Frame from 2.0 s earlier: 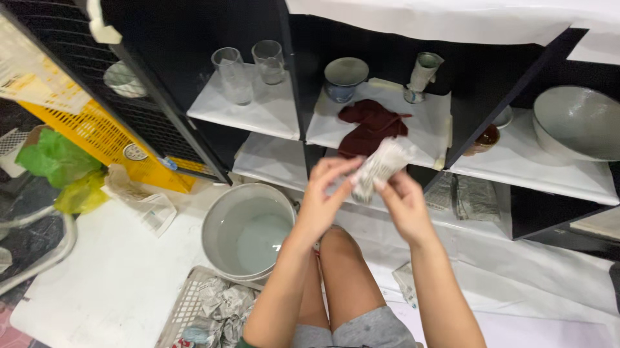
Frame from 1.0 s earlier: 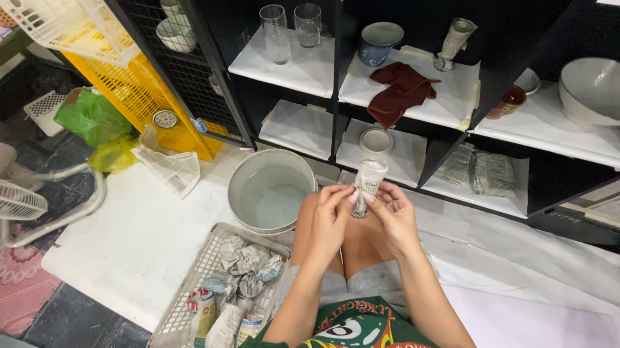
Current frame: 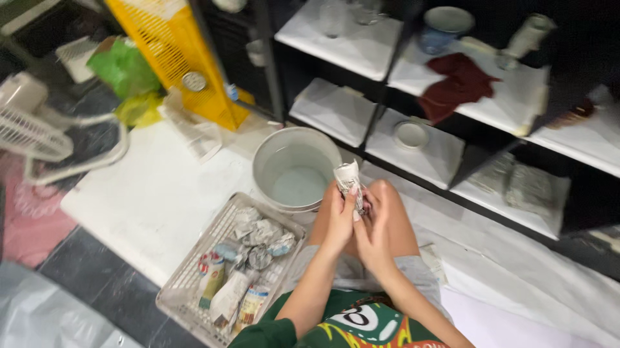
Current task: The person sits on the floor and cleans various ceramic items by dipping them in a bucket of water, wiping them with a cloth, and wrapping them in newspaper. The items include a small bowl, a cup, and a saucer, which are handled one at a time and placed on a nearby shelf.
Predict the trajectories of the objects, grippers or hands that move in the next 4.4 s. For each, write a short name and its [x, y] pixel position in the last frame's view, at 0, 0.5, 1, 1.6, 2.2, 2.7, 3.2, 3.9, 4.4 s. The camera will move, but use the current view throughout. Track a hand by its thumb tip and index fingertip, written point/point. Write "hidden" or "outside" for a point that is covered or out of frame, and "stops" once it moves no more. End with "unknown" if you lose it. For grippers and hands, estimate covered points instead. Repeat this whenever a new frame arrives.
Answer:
newspaper-wrapped cup, black and white print: [350, 185] [254, 223] [228, 234] [237, 230] hidden hidden hidden hidden hidden
newspaper-wrapped cup with blue print at the base: [524, 41] [524, 41] [524, 41] [524, 41] [524, 41] [524, 41] [523, 45] [482, 133] [450, 178]
left hand: [352, 189]/[356, 186] [259, 227]/[263, 224] [235, 232]/[225, 235] [248, 229]/[227, 225] [405, 126]/[409, 109] [497, 72]/[501, 68] [495, 72]/[493, 64] [461, 139]/[465, 129] [424, 182]/[439, 189]
right hand: [358, 217]/[371, 191] [293, 230]/[291, 213] [290, 221]/[285, 219] [341, 183]/[329, 183] [466, 129]/[477, 116] [503, 68]/[545, 54] [509, 50]/[535, 45] [470, 147]/[488, 130] [463, 178]/[448, 165]

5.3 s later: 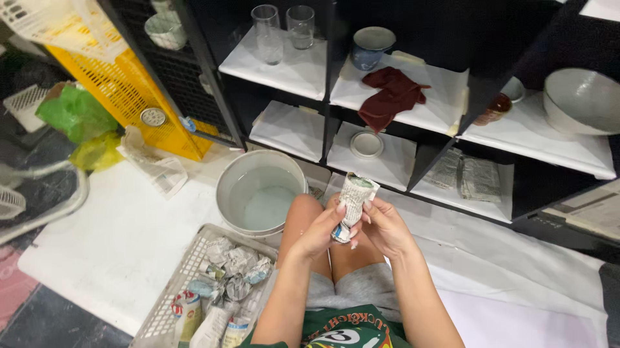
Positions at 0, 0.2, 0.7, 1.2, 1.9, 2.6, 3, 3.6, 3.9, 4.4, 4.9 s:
newspaper-wrapped cup with blue print at the base: [353, 205] [324, 200] [222, 243] [189, 284] [203, 272] hidden hidden hidden hidden hidden hidden
small brown ceramic cup: [495, 107] [495, 107] [495, 107] [495, 107] [495, 107] [495, 107] [495, 107] [497, 106] [503, 120] [443, 175] [386, 192]
left hand: [340, 204]/[362, 219] [321, 204]/[338, 210] [233, 245]/[236, 246] [200, 272]/[199, 284] [218, 268]/[201, 276] [321, 168]/[329, 163] [404, 148]/[415, 150] [459, 155]/[467, 158] [456, 152]/[465, 154] [417, 165]/[436, 173] [372, 192]/[376, 185]
right hand: [367, 202]/[354, 203] [343, 199]/[333, 189] [248, 237]/[244, 229] [244, 239]/[241, 238] [263, 222]/[258, 223] [393, 180]/[386, 171] [474, 170]/[475, 164] [483, 118]/[500, 111] [489, 133]/[505, 130] [433, 187]/[470, 154] [374, 198]/[400, 163]

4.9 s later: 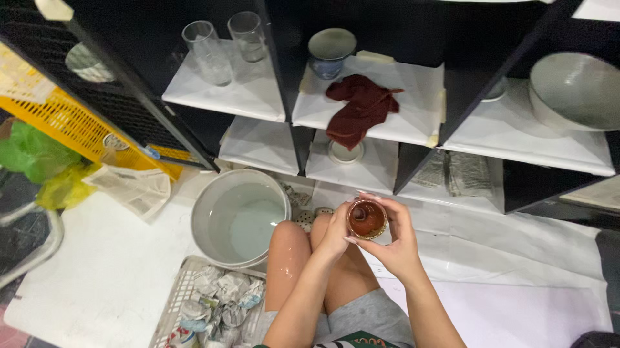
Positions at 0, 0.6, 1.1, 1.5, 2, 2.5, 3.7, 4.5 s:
small brown ceramic cup: [366, 218] [282, 192] [267, 207] [259, 216] [255, 206] [258, 220] [244, 211] [256, 208]
left hand: [354, 213]/[359, 203] [282, 214]/[282, 204] [245, 226]/[245, 221] [254, 215]/[252, 214] [243, 203]/[246, 205] [257, 212]/[256, 215] [232, 211]/[238, 209] [260, 214]/[259, 211]
right hand: [350, 240]/[375, 198] [278, 207]/[282, 177] [272, 212]/[265, 209] [264, 227]/[253, 214] [249, 195]/[255, 212] [259, 202]/[263, 203] [261, 190]/[256, 195] [264, 200]/[257, 209]

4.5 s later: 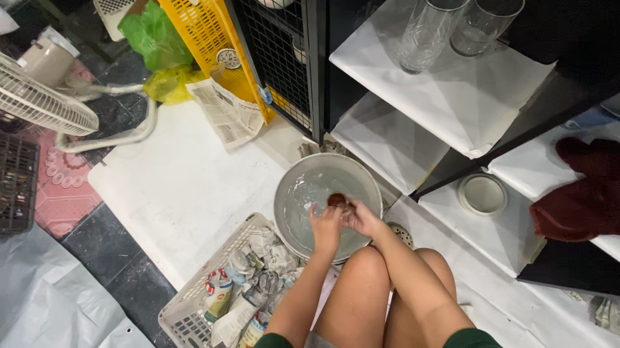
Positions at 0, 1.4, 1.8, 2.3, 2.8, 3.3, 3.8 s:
small brown ceramic cup: [336, 203] [299, 214] [347, 216] [469, 262] [496, 333] hidden hidden
maroon cloth: [581, 193] [581, 193] [590, 179] outside [490, 274] [456, 251] [455, 253]
left hand: [342, 216]/[342, 212] [316, 209]/[290, 199] [374, 218]/[341, 193] [506, 284]/[470, 227] [542, 346]/[513, 287] [456, 278]/[451, 239] [403, 253]/[447, 237]
right hand: [347, 198]/[336, 203] [360, 224]/[368, 198] [574, 234]/[604, 205] outside [583, 310]/[540, 272] [503, 317]/[510, 299] [558, 277]/[571, 259]

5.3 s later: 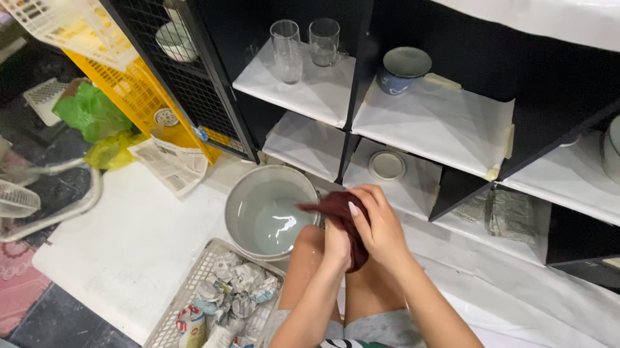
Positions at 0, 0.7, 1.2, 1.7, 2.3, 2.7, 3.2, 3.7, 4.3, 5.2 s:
small brown ceramic cup: hidden hidden hidden [365, 209] [372, 219] [396, 221] [440, 220] [483, 229] [472, 231] [382, 228]
maroon cloth: [345, 217] [355, 212] [340, 198] [353, 199] [360, 227] [361, 217] [403, 222] [465, 105] [463, 118] [452, 131]
left hand: [340, 203]/[352, 195] [348, 202]/[356, 197] [335, 196]/[338, 187] [352, 207]/[350, 186] [358, 215]/[360, 200] [351, 217]/[360, 201] [403, 221]/[414, 199] [471, 125]/[472, 104] [478, 138]/[451, 126] [367, 211]/[386, 214]
right hand: [352, 207]/[350, 192] [375, 194]/[363, 197] [351, 226]/[349, 201] [362, 232]/[368, 187] [366, 242]/[367, 202] [387, 239]/[402, 202] [426, 240]/[460, 204] [464, 248]/[491, 217] [476, 239]/[472, 221] [389, 228]/[412, 204]

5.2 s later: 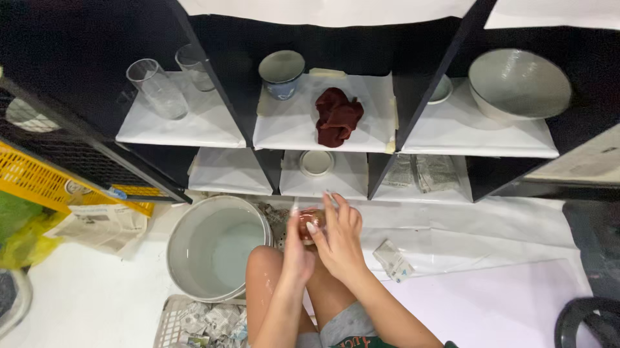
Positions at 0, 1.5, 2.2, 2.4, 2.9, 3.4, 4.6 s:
small brown ceramic cup: [310, 226] [322, 228] [332, 280] [308, 291] [296, 302] [287, 288] [312, 288]
newspaper sheet with blue headline: hidden [418, 178] [356, 232] [334, 246] [333, 236] [323, 247] [336, 303]
left hand: [294, 214]/[315, 210] [310, 215]/[328, 217] [333, 279]/[340, 266] [295, 273]/[314, 264] [298, 306]/[302, 280] [292, 290]/[288, 264] [332, 303]/[311, 267]
right hand: [311, 226]/[327, 195] [422, 174]/[424, 179] [382, 240]/[365, 241] [366, 245]/[361, 240] [353, 257]/[387, 224] [347, 259]/[346, 252] [370, 252]/[376, 237]

